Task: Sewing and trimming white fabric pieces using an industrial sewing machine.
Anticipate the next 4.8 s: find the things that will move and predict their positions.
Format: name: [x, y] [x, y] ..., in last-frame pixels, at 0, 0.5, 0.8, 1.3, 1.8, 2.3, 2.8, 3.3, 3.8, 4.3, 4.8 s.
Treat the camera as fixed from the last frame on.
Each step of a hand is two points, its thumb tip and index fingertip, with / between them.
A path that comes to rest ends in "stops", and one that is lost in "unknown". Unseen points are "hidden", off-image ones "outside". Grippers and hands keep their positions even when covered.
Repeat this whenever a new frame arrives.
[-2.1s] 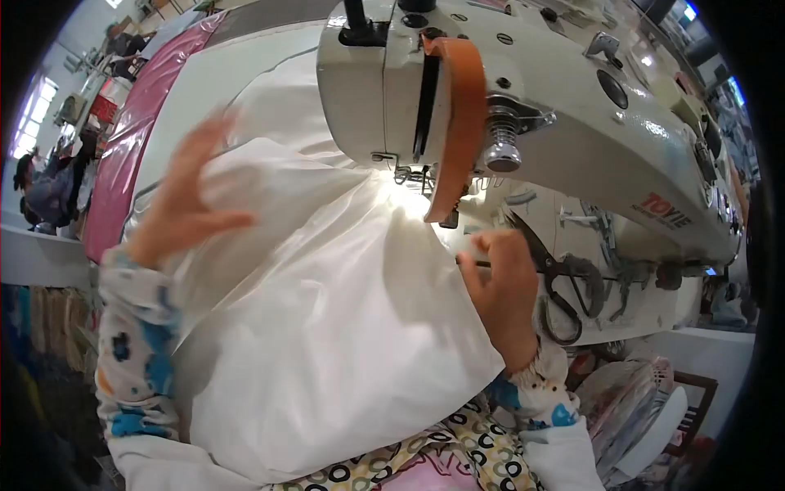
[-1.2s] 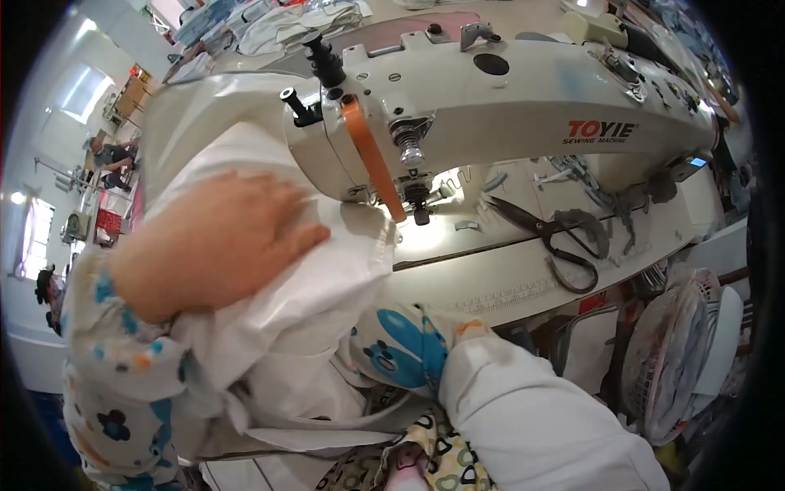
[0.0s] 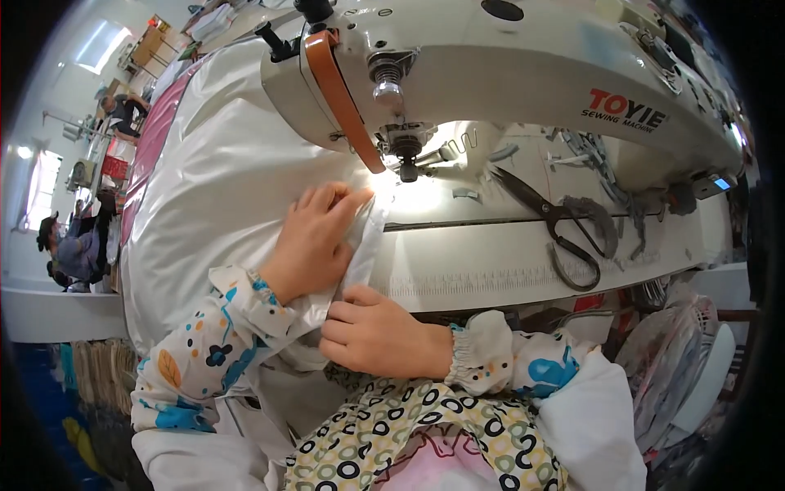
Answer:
large white satin fabric piece: [245, 221] [250, 209] [248, 197] [247, 211] [249, 215] [246, 221] [256, 216] [237, 214] [235, 196] [256, 203] [256, 210]
left hand: [340, 239]/[363, 196] [376, 220]/[379, 205] [370, 212]/[369, 205] [372, 228]/[379, 218] [375, 223]/[380, 216] [373, 243]/[374, 216] [252, 254]/[247, 229] [318, 322]/[304, 301] [346, 329]/[331, 325] [353, 365]/[337, 359] [349, 349]/[341, 343]
right hand: [345, 351]/[344, 347] [325, 357]/[314, 348] [353, 325]/[324, 314] [426, 186]/[418, 183] [433, 191]/[426, 186] [434, 208]/[427, 203] [349, 319]/[341, 313] [347, 317]/[341, 310] [333, 322]/[329, 315] [399, 341]/[385, 320] [372, 342]/[370, 332]

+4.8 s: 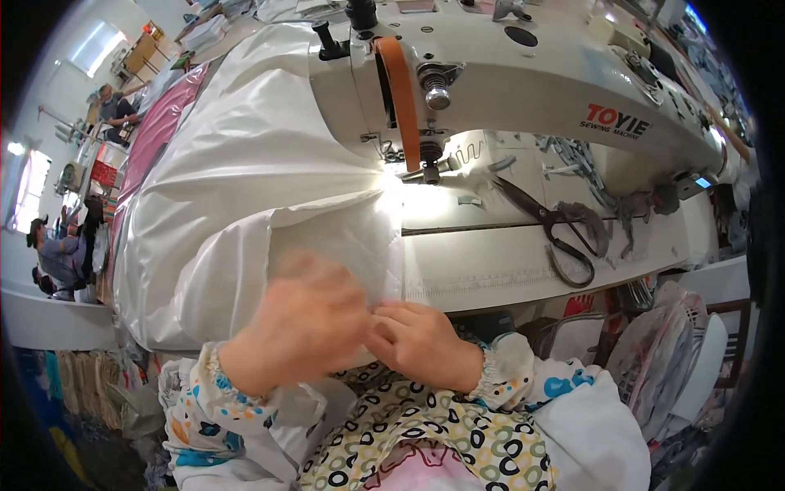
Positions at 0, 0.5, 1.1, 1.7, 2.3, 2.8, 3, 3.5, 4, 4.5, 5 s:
large white satin fabric piece: [264, 215] [264, 218] [274, 211] [253, 218] [267, 235] [276, 228] [245, 216] [248, 195] [257, 204] [260, 195] [256, 196]
left hand: [362, 353]/[354, 347] [381, 288]/[389, 263] [380, 252]/[394, 239] [387, 215]/[374, 222] [190, 332]/[180, 329] [158, 316]/[151, 310] [111, 281]/[103, 269] [382, 278]/[398, 239] [375, 282]/[395, 241] [387, 228]/[388, 226] [385, 229]/[383, 228]
right hand: [380, 348]/[378, 337] [381, 357]/[379, 347] [408, 304]/[398, 296] [406, 236]/[386, 215] [408, 291]/[410, 278] [429, 332]/[415, 314] [379, 350]/[367, 331] [342, 345]/[331, 321] [374, 333]/[362, 311] [387, 290]/[378, 269] [385, 285]/[388, 281]

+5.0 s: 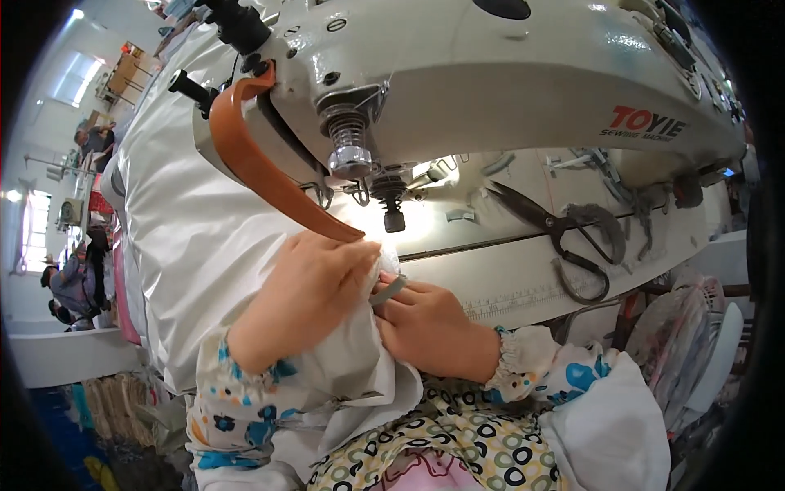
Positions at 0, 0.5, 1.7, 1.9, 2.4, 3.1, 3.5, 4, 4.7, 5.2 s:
large white satin fabric piece: [221, 245] [230, 264] [225, 262] [222, 259] [230, 235] [230, 217] [230, 216] [230, 227] [234, 229] [232, 237]
black tailor's scissors: [557, 227] [557, 227] [557, 227] [557, 227] [558, 234] [445, 313] [427, 311] [557, 236] [565, 233] [565, 233]
left hand: [365, 260]/[364, 257] [363, 288]/[373, 257] [355, 266]/[364, 235] [351, 273]/[362, 235] [357, 287]/[368, 251] [385, 294]/[369, 240] [371, 293]/[369, 239] [356, 252]/[366, 238] [358, 264]/[371, 231] [352, 250]/[366, 223]
right hand: [372, 318]/[374, 314] [401, 329]/[390, 313] [389, 292]/[380, 278] [452, 278]/[439, 260] [585, 280]/[585, 238] [416, 320]/[448, 350] [415, 317]/[415, 349] [510, 259]/[521, 238] [387, 252]/[392, 253] [398, 235]/[413, 231]

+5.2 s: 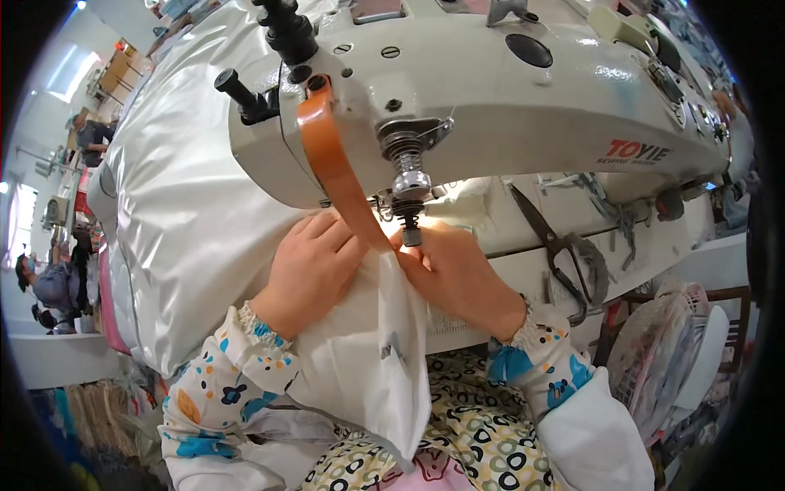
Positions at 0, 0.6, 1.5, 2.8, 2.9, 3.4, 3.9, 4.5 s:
large white satin fabric piece: [233, 245] [232, 253] [233, 252] [242, 259] [242, 256] [234, 251] stops
left hand: [352, 261]/[367, 236] [360, 277]/[362, 262] [362, 253]/[367, 233] [437, 321]/[413, 269] [418, 290]/[385, 236] [370, 281]/[381, 253] [376, 271]/[385, 253] [377, 289]/[388, 255]
right hand: [399, 248]/[412, 244] [411, 257]/[404, 239] [411, 259]/[409, 250] [408, 312]/[403, 297] [409, 315]/[405, 298] [394, 331]/[388, 322] [390, 333]/[386, 328] [418, 257]/[403, 246]

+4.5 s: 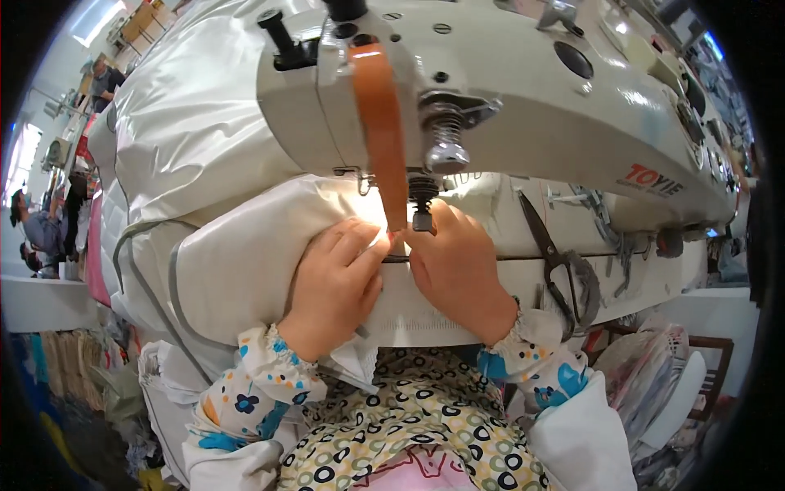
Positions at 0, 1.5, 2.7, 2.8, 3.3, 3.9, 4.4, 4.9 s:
large white satin fabric piece: [233, 209] [221, 158] [210, 162] [205, 166] [208, 158] [201, 172] [190, 221] [196, 237]
black tailor's scissors: [553, 260] [553, 260] [555, 262] [555, 275] [357, 253] [503, 300] [575, 255] [575, 255]
left hand: [372, 273]/[389, 241] [347, 197]/[352, 189] [327, 170]/[328, 168] [314, 164]/[312, 166] [303, 163]/[300, 171] [281, 195]/[280, 198] [270, 265]/[267, 260] [306, 344]/[276, 309]
right hand: [418, 248]/[405, 234] [467, 204]/[488, 217] [570, 304]/[583, 275] [561, 315]/[574, 292] [383, 235]/[356, 295] [491, 340]/[507, 315] [461, 254]/[452, 232] [419, 263]/[416, 247]

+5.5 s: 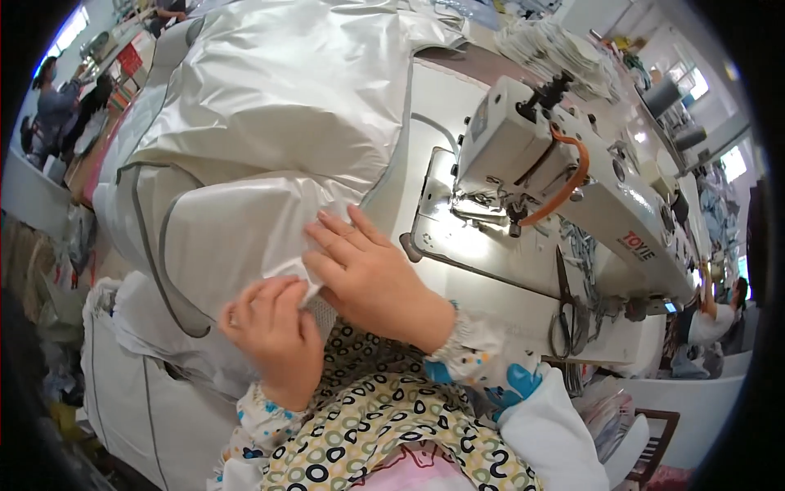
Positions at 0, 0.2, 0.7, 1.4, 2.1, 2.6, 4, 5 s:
large white satin fabric piece: [270, 172] [276, 163] [299, 148] [306, 147] [310, 144] [317, 141] [329, 144] [335, 169]
left hand: [305, 315]/[305, 284] [275, 305]/[279, 277] [429, 216]/[433, 211] [432, 207]/[418, 205] [428, 198]/[422, 195] [426, 232]/[427, 225] [394, 260]/[415, 232] [432, 265]/[448, 252]
right hand: [333, 278]/[313, 256] [313, 263]/[304, 240] [407, 252]/[402, 251] [426, 255]/[440, 222] [430, 246]/[435, 236] [496, 225]/[499, 221] [449, 278]/[457, 269] [465, 251]/[459, 244]

